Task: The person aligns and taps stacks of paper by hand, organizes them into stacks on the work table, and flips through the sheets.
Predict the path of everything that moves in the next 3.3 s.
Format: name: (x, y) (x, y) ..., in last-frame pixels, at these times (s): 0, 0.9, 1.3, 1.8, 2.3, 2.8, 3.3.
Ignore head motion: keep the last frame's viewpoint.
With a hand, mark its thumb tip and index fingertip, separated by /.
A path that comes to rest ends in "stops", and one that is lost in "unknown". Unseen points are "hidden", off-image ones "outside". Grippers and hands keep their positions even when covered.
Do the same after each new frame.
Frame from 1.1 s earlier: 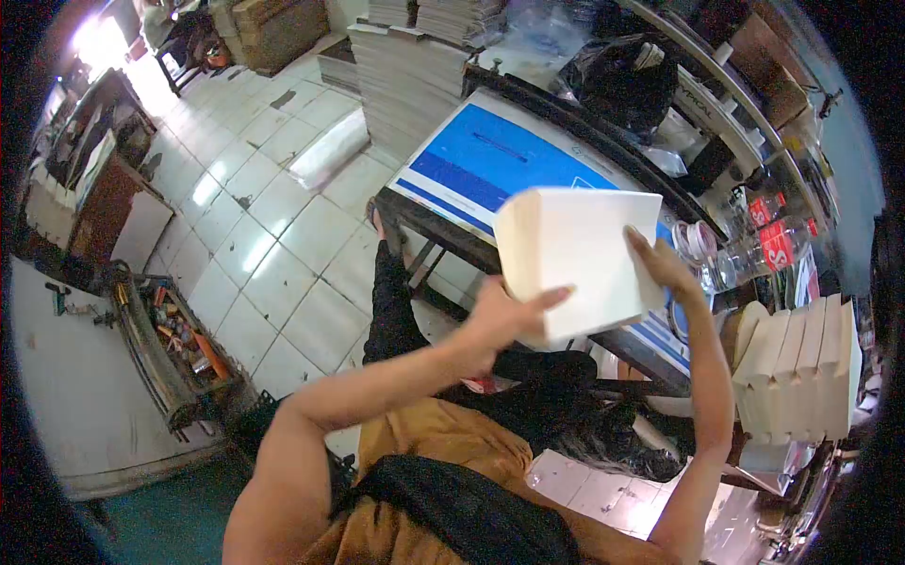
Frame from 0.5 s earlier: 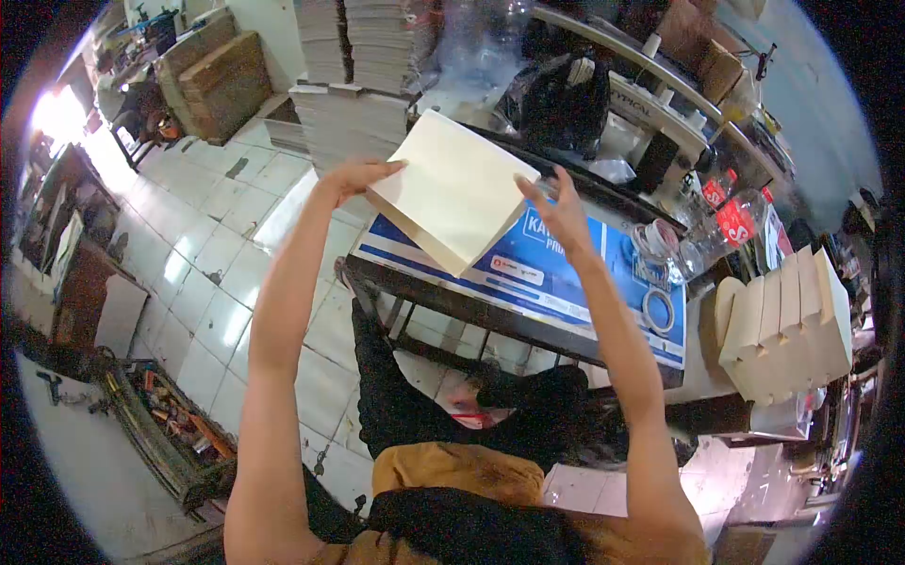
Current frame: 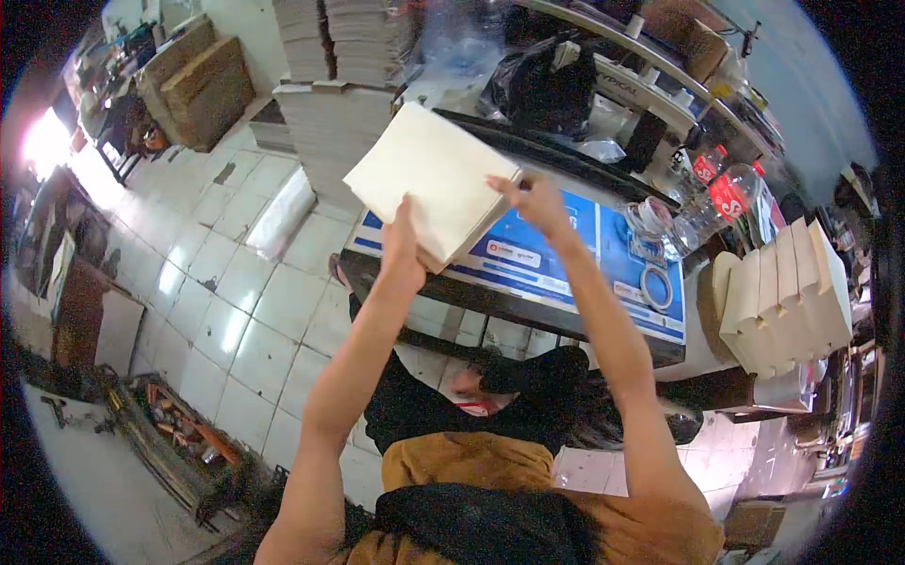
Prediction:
thick stack of cream paper: (431, 184) (607, 196) (610, 222) (613, 227) (613, 230) (624, 197) (623, 235)
left hand: (413, 195)/(421, 200) (562, 242)/(558, 223) (559, 245)/(526, 204) (586, 236)/(565, 209) (580, 247)/(561, 218) (573, 249)/(547, 217) (578, 259)/(553, 225)
right hand: (491, 181)/(504, 185) (627, 261)/(642, 207) (690, 257)/(656, 211) (680, 257)/(648, 219) (686, 263)/(650, 225) (612, 269)/(604, 182) (694, 234)/(658, 204)

